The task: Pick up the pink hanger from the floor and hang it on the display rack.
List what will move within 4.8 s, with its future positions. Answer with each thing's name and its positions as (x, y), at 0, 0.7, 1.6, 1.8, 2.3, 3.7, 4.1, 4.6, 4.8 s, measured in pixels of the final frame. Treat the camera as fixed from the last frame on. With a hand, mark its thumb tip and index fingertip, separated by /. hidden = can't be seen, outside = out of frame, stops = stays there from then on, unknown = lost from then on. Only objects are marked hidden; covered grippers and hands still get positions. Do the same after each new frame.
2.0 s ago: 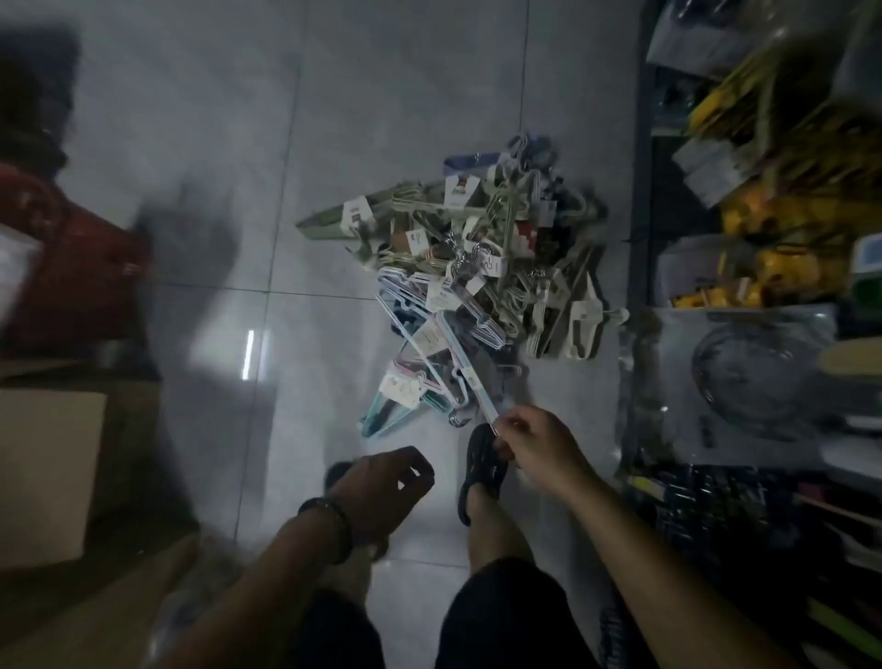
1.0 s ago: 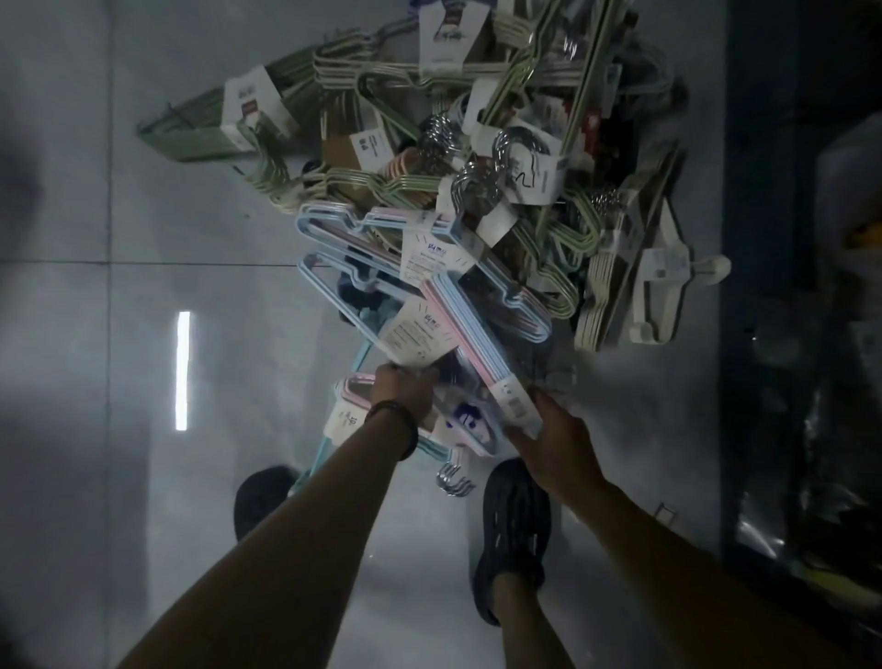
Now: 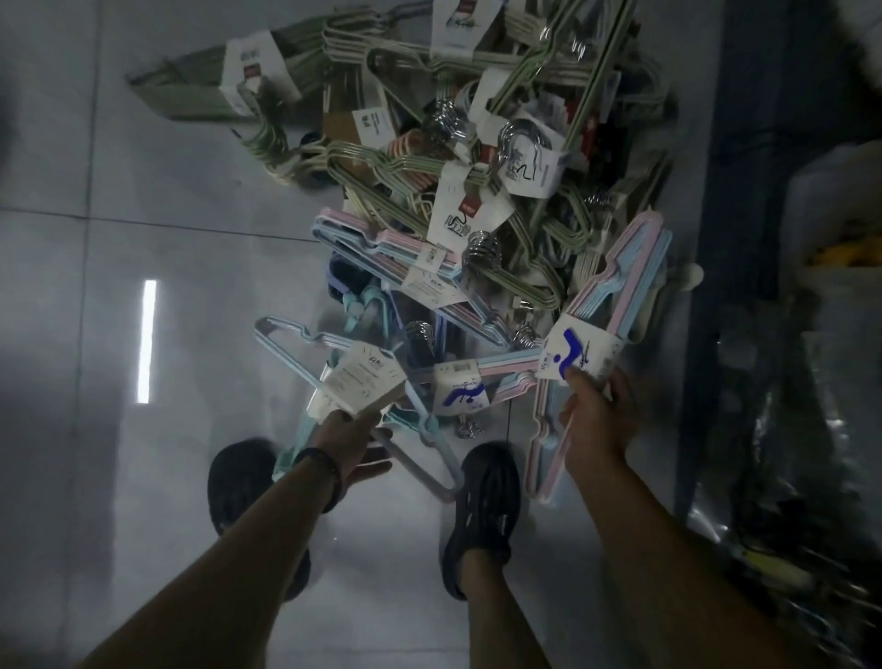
pink and blue hanger pack: (582, 350) (550, 365) (433, 394) (401, 376) (399, 374) hidden hidden hidden hidden
pink and blue hanger pack: (365, 383) (391, 362) (391, 362) (387, 386) (390, 383) hidden hidden hidden hidden
left hand: (376, 417)/(378, 419) (493, 423)/(479, 362) (425, 396)/(426, 380) (391, 386)/(364, 381) (406, 396)/(368, 388) unknown
right hand: (565, 371)/(583, 361) (538, 391)/(561, 371) (424, 444)/(428, 408) (382, 445)/(388, 408) (440, 390)/(431, 380) unknown

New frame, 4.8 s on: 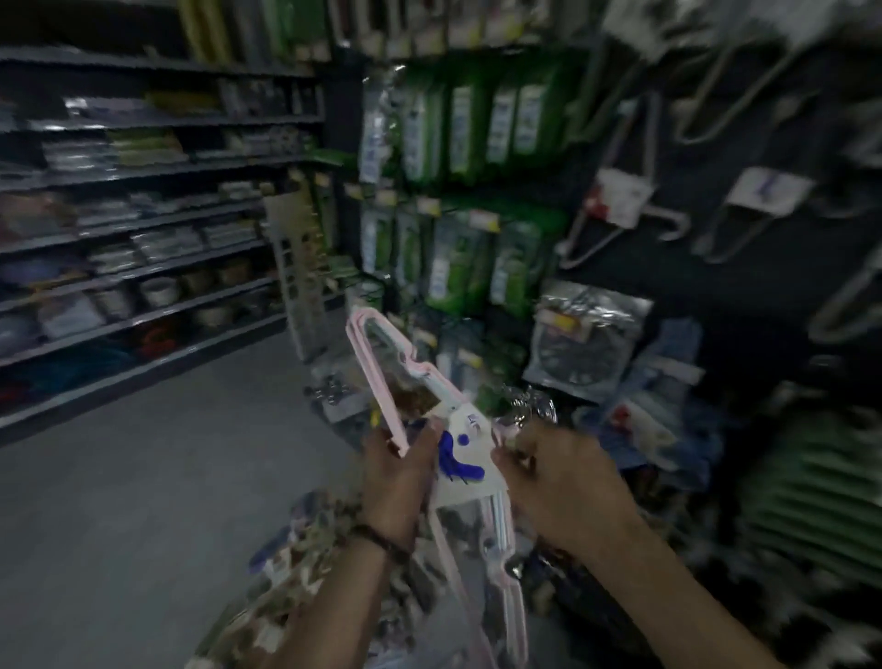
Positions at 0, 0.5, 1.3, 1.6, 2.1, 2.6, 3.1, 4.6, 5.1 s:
pink and blue hanger pack: (462, 462) outside outside outside outside outside outside outside outside
pink and blue hanger pack: (466, 455) outside outside outside outside outside outside outside outside
left hand: (442, 419)/(430, 425) outside outside outside outside outside outside outside outside
right hand: (495, 444)/(528, 464) outside outside outside outside outside outside outside outside

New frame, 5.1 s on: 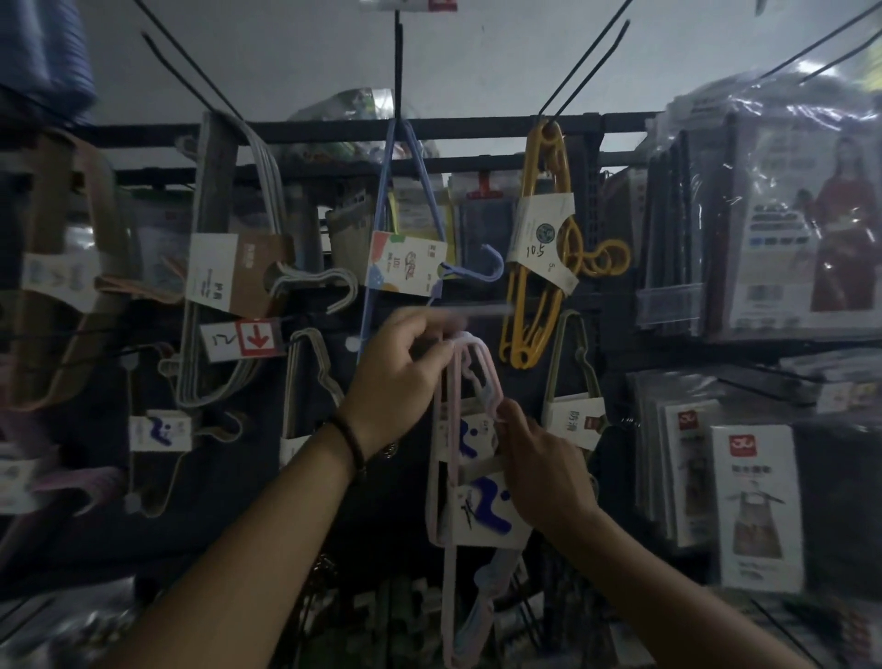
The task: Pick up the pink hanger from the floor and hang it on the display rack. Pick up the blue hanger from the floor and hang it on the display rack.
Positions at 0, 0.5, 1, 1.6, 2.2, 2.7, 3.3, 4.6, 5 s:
pink and blue hanger pack: (485, 503) (483, 495) (481, 488) (480, 473) (463, 432) (473, 434) (416, 524) hidden hidden
left hand: (452, 337)/(459, 318) (447, 370)/(431, 317) (459, 368)/(448, 299) (458, 388)/(446, 302) (472, 470)/(435, 391) (473, 464)/(449, 405) outside unknown
right hand: (504, 435)/(499, 409) (489, 428)/(488, 401) (494, 419)/(493, 391) (498, 410)/(496, 387) (477, 399)/(469, 364) (477, 406)/(484, 365) outside unknown

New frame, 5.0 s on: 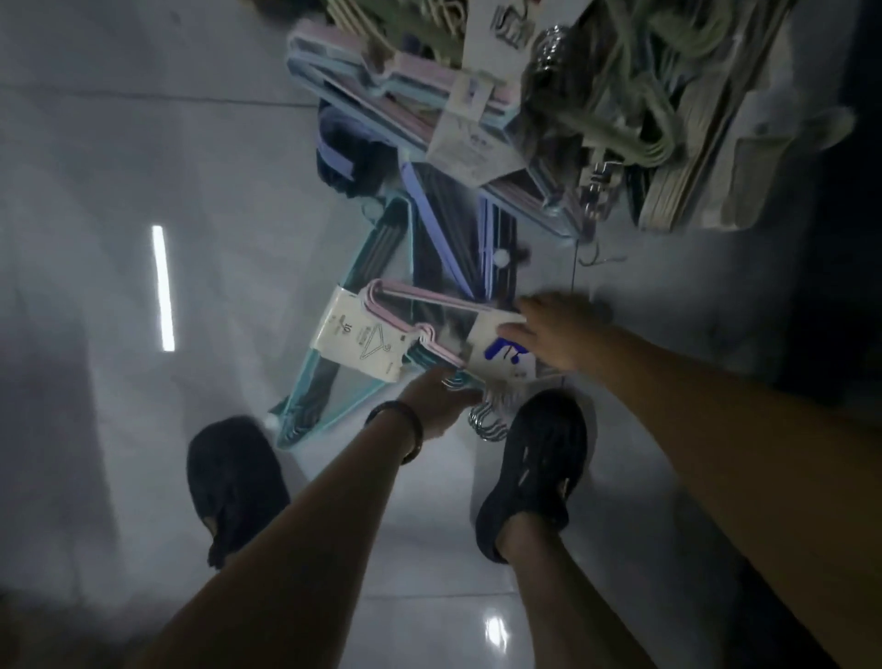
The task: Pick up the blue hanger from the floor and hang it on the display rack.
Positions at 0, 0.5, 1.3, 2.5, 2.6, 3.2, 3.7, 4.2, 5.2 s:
pink and blue hanger pack: (499, 348) (497, 362) (368, 351) (327, 334) (323, 332) (370, 364) (393, 402) hidden hidden
turquoise blue hanger pack: (361, 335) (361, 335) (361, 335) (361, 335) (361, 335) (349, 327) (348, 373) hidden hidden
left hand: (482, 394)/(469, 381) (437, 419)/(432, 401) (343, 384)/(321, 356) unknown
right hand: (499, 327)/(519, 318) (532, 310)/(530, 360) (375, 376)/(367, 379) (403, 325)/(413, 325) (406, 328)/(403, 341) (436, 390)/(425, 417) (466, 387)/(464, 411) unknown

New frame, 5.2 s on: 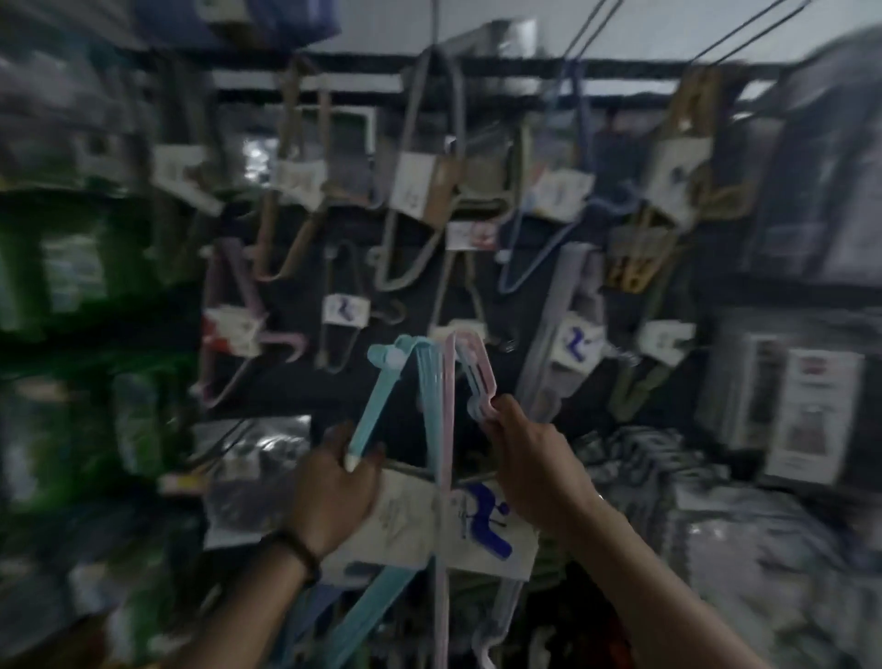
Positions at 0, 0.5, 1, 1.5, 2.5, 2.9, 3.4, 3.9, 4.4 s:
pink and blue hanger pack: (489, 524) (626, 446) (601, 395) (580, 380) (581, 361) (581, 361) hidden hidden hidden
turquoise blue hanger pack: (393, 517) (567, 408) (587, 392) (566, 383) (331, 458) (98, 450) (44, 397) (86, 321) (80, 280)
left hand: (376, 447)/(376, 453) (563, 355)/(577, 353) (588, 350)/(619, 320) (564, 330)/(584, 309) (324, 383)/(328, 383) (77, 469)/(27, 502) (39, 422)/(63, 421) (84, 328)/(43, 337) (96, 268)/(84, 274)
right hand: (491, 424)/(492, 420) (659, 354)/(654, 353) (639, 318)/(647, 293) (617, 309)/(620, 297) (330, 339)/(356, 330) (229, 344)/(256, 357) (202, 326)/(212, 343) (157, 312)/(190, 268) (125, 335)/(149, 283)

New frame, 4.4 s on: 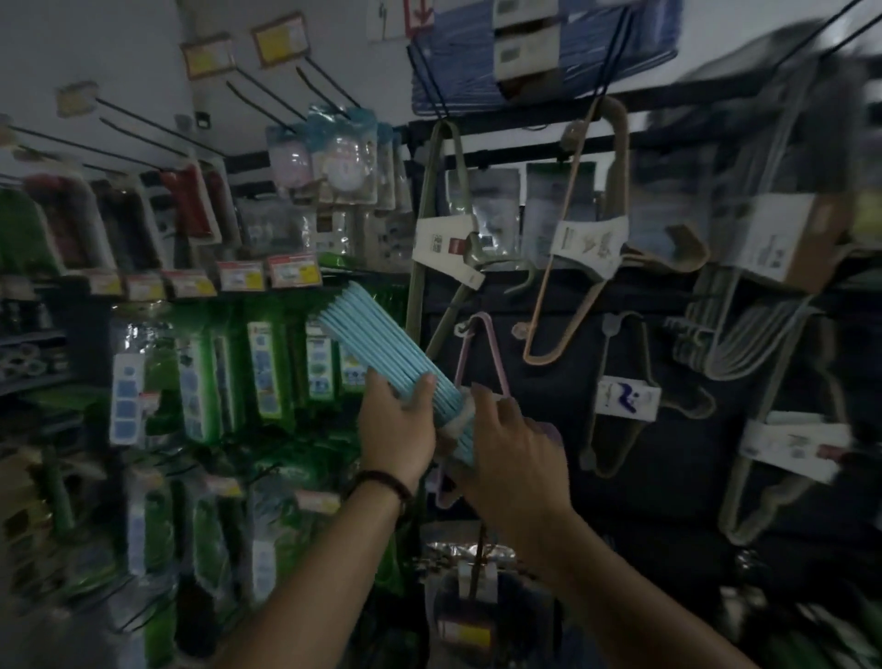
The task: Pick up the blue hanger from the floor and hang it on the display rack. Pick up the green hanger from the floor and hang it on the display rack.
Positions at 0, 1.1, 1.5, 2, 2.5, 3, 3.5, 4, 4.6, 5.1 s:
turquoise blue hanger pack: (427, 393) (473, 451) (481, 429) (492, 423) (467, 435) hidden hidden hidden hidden hidden
left hand: (427, 371)/(407, 377) (439, 423)/(436, 388) (448, 397)/(448, 375) (461, 405)/(450, 388) outside outside outside outside outside outside
right hand: (447, 454)/(473, 385) (503, 472)/(513, 418) (504, 429)/(519, 397) (549, 480)/(565, 437) (424, 647)/(426, 653) outside outside outside outside outside

